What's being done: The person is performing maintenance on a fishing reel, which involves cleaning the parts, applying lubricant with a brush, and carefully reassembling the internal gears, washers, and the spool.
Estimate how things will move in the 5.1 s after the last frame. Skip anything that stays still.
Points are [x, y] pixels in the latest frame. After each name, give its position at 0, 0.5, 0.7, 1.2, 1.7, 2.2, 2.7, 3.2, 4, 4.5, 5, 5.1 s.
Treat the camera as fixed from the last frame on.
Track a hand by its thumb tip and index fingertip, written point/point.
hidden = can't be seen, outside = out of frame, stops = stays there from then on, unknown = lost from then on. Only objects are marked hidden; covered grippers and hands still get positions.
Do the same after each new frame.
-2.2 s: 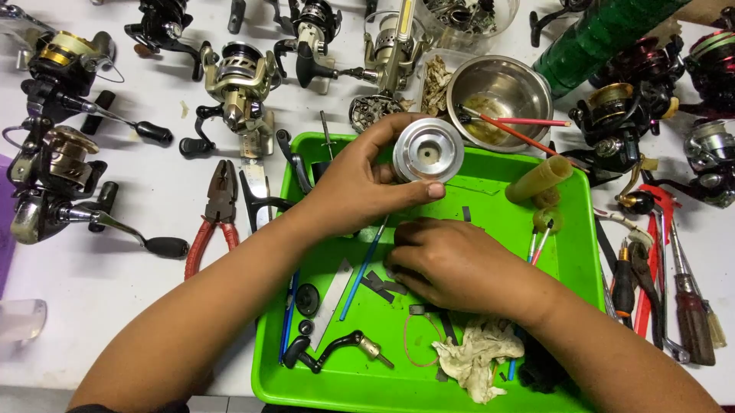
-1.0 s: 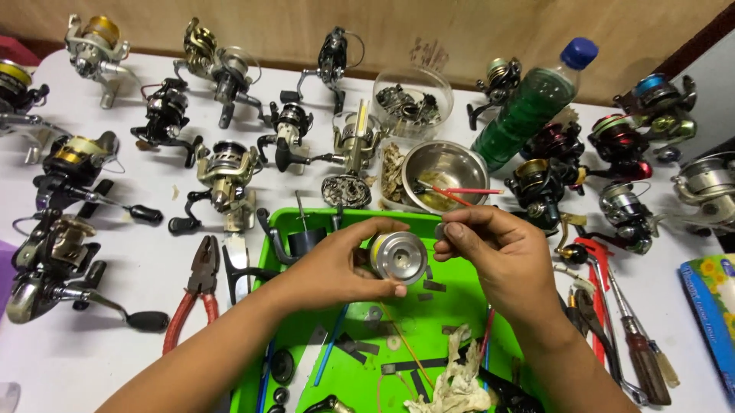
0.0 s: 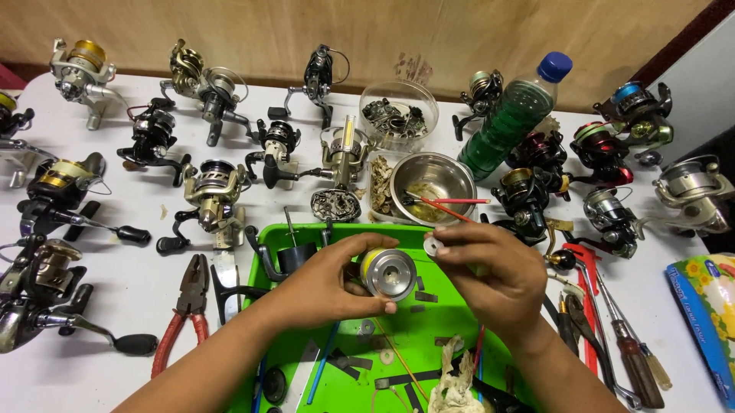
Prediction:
silver reel spool with yellow line: [388, 274] [388, 274] [387, 273] [387, 272] [388, 273] [399, 267] [395, 260] [391, 260] [369, 219] stops
thin metal drag washer: [433, 244] [440, 241] [440, 237] [432, 231] [432, 229] [442, 225] [407, 254] [396, 263] [369, 219] stops
left hand: [393, 310]/[394, 243] [391, 309]/[395, 240] [389, 311]/[393, 244] [389, 309]/[393, 241] [391, 310]/[394, 240] [403, 304]/[405, 227] [403, 291]/[406, 224] [395, 292]/[399, 231] [381, 244]/[367, 198] stops
right hand: [429, 255]/[438, 259] [443, 242]/[444, 223] [443, 236]/[445, 225] [436, 235]/[441, 219] [432, 235]/[434, 217] [443, 227]/[449, 217] [412, 256]/[407, 246] [421, 256]/[409, 256] [371, 342]/[380, 339] [384, 360]/[396, 345] [371, 348]/[389, 339] [372, 349]/[389, 339]

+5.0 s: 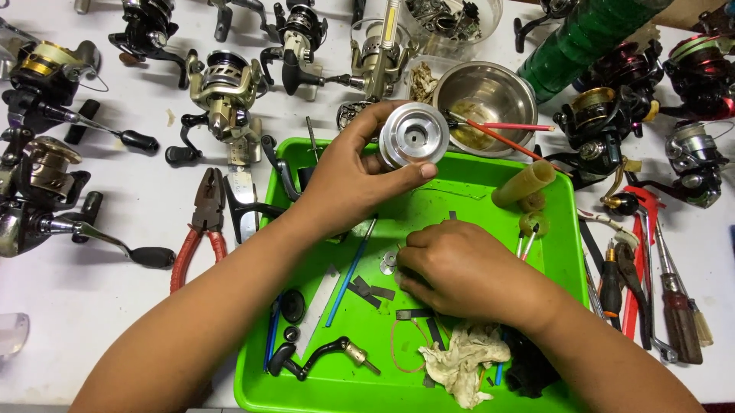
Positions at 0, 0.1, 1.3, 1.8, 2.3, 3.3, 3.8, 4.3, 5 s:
silver reel spool with yellow line: [415, 137] [414, 137] [432, 190] [430, 172] [416, 140] [424, 157] [422, 166] [425, 165] [409, 132]
beige felt drag washer: hidden hidden [441, 193] [434, 173] [418, 140] [426, 159] hidden hidden hidden
thin metal drag washer: [390, 259] [390, 259] [390, 259] [390, 259] [387, 262] [453, 189] [432, 166] [433, 169] [411, 134]
left hand: [431, 170]/[413, 110] [430, 170]/[413, 110] [443, 230]/[444, 162] [441, 210]/[436, 142] [432, 172]/[415, 113] [437, 193]/[430, 129] [438, 201]/[433, 134] [438, 203]/[433, 135] [428, 167]/[409, 102]
right hand: [399, 280]/[420, 273] [401, 282]/[419, 273] [456, 199]/[456, 192] [459, 222]/[458, 210] [390, 271]/[398, 260] [469, 202]/[456, 190] [449, 164]/[442, 155] [445, 166]/[440, 153] [387, 259]/[383, 253]

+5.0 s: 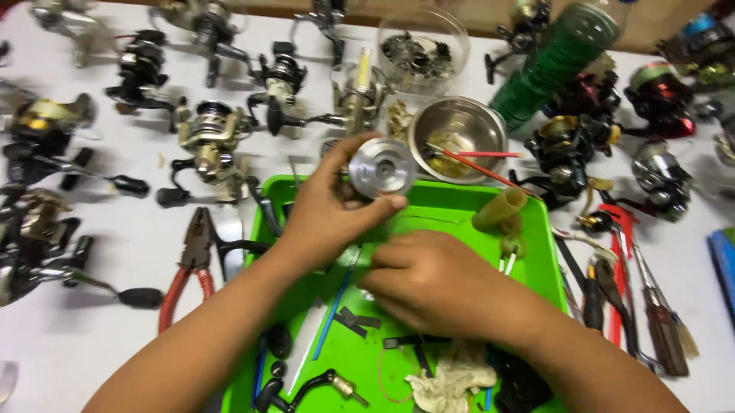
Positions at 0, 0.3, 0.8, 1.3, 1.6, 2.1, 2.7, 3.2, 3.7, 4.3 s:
silver reel spool with yellow line: [382, 169] [380, 169] [367, 171] [372, 169] [383, 169] stops
thin metal drag washer: [386, 169] [380, 168] [364, 172] [374, 170] [383, 169] stops
left hand: [401, 200]/[382, 140] [401, 201]/[383, 141] [381, 207]/[369, 141] [393, 199]/[369, 136] [401, 200]/[383, 143] stops
right hand: [367, 290]/[363, 284] [384, 304]/[386, 300] [386, 296]/[384, 293] [392, 258]/[400, 261] [391, 281]/[401, 276] [396, 311]/[406, 302] [398, 315]/[397, 306] [398, 318]/[401, 311] [397, 318]/[403, 312] [394, 319]/[395, 310]

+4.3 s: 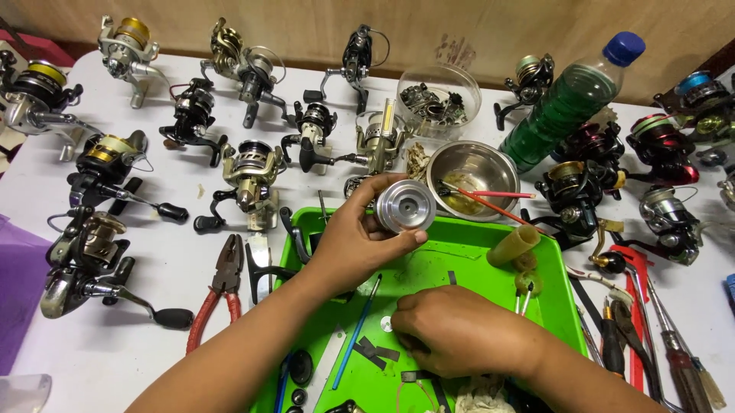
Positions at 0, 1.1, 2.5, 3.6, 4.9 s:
silver reel spool with yellow line: [405, 208] [412, 224] [409, 211] [413, 220] [417, 219]
beige felt drag washer: hidden [418, 227] [412, 211] hidden hidden
thin metal drag washer: [387, 324] [387, 324] hidden [419, 224] [421, 219]
left hand: [422, 237]/[409, 183] [428, 256]/[421, 200] [424, 241]/[411, 187] [425, 251]/[418, 195] [430, 252]/[419, 194]
right hand: [414, 350]/[414, 341] [425, 228]/[423, 219] [394, 337]/[402, 335] [427, 236]/[425, 222] [442, 328]/[446, 324]

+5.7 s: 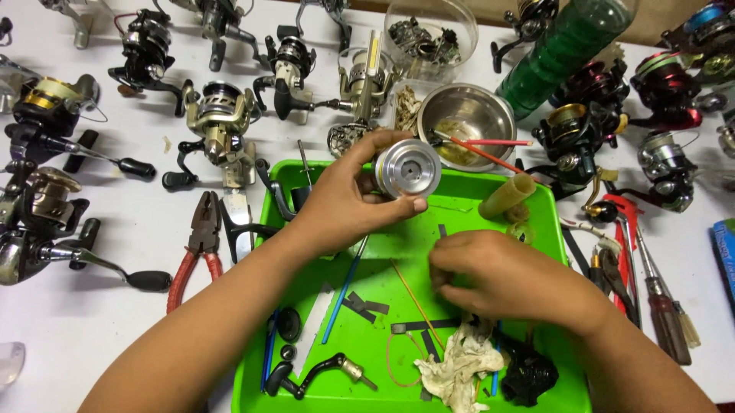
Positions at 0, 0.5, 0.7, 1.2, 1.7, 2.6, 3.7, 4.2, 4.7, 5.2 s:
silver reel spool with yellow line: [408, 170] [422, 197] [421, 197] [419, 194] [415, 190] [417, 189] [423, 198] [420, 180] stops
thin metal drag washer: [411, 171] [427, 201] [427, 201] hidden hidden hidden hidden [422, 180] hidden hidden
thin wire retaining clip: hidden [448, 195] [435, 198] [427, 195] [424, 190] [426, 191] hidden hidden hidden hidden
left hand: [421, 204]/[411, 143] [430, 237]/[435, 167] [429, 236]/[434, 168] [428, 233]/[431, 167] [425, 225]/[426, 161] [422, 225]/[428, 160] [433, 237]/[434, 163] [430, 214]/[427, 159] [431, 220]/[427, 157] [426, 220]/[424, 153]
right hand: [446, 288]/[450, 290] [456, 198]/[455, 190] [441, 204]/[445, 194] [434, 204]/[434, 194] [432, 207]/[431, 185] [432, 209]/[432, 191] [441, 206]/[441, 181] [450, 199]/[456, 165] [440, 206]/[428, 180] [442, 205]/[427, 182]

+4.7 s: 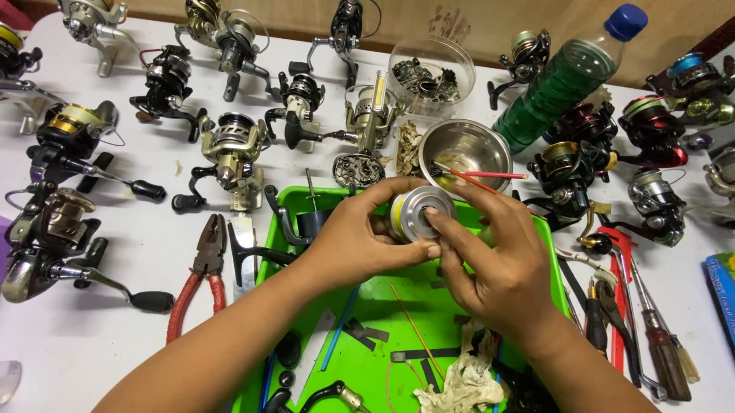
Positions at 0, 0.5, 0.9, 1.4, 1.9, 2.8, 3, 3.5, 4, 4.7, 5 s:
silver reel spool with yellow line: [421, 213] [421, 214] [423, 215] [424, 219] [424, 228] [420, 219] [413, 208] [407, 193] [384, 173] [411, 204] [400, 212]
thin metal drag washer: hidden hidden hidden [427, 219] [425, 233] [423, 225] [413, 209] hidden hidden [411, 203] [394, 209]
left hand: [433, 251]/[430, 190] [429, 251]/[427, 187] [433, 252]/[429, 186] [433, 252]/[436, 197] [425, 269]/[437, 196] [429, 259]/[431, 178] [424, 247]/[422, 181] [392, 194]/[403, 156] [364, 174]/[371, 130] [402, 208]/[415, 168] [389, 216]/[404, 178]
right hand: [442, 238]/[431, 213] [444, 237]/[430, 214] [446, 240]/[433, 214] [443, 242]/[445, 203] [437, 255]/[452, 220] [464, 241]/[493, 200] [530, 202]/[540, 187] [505, 288]/[504, 282] [569, 279]/[568, 275] [709, 314]/[712, 302] [705, 351]/[695, 343]

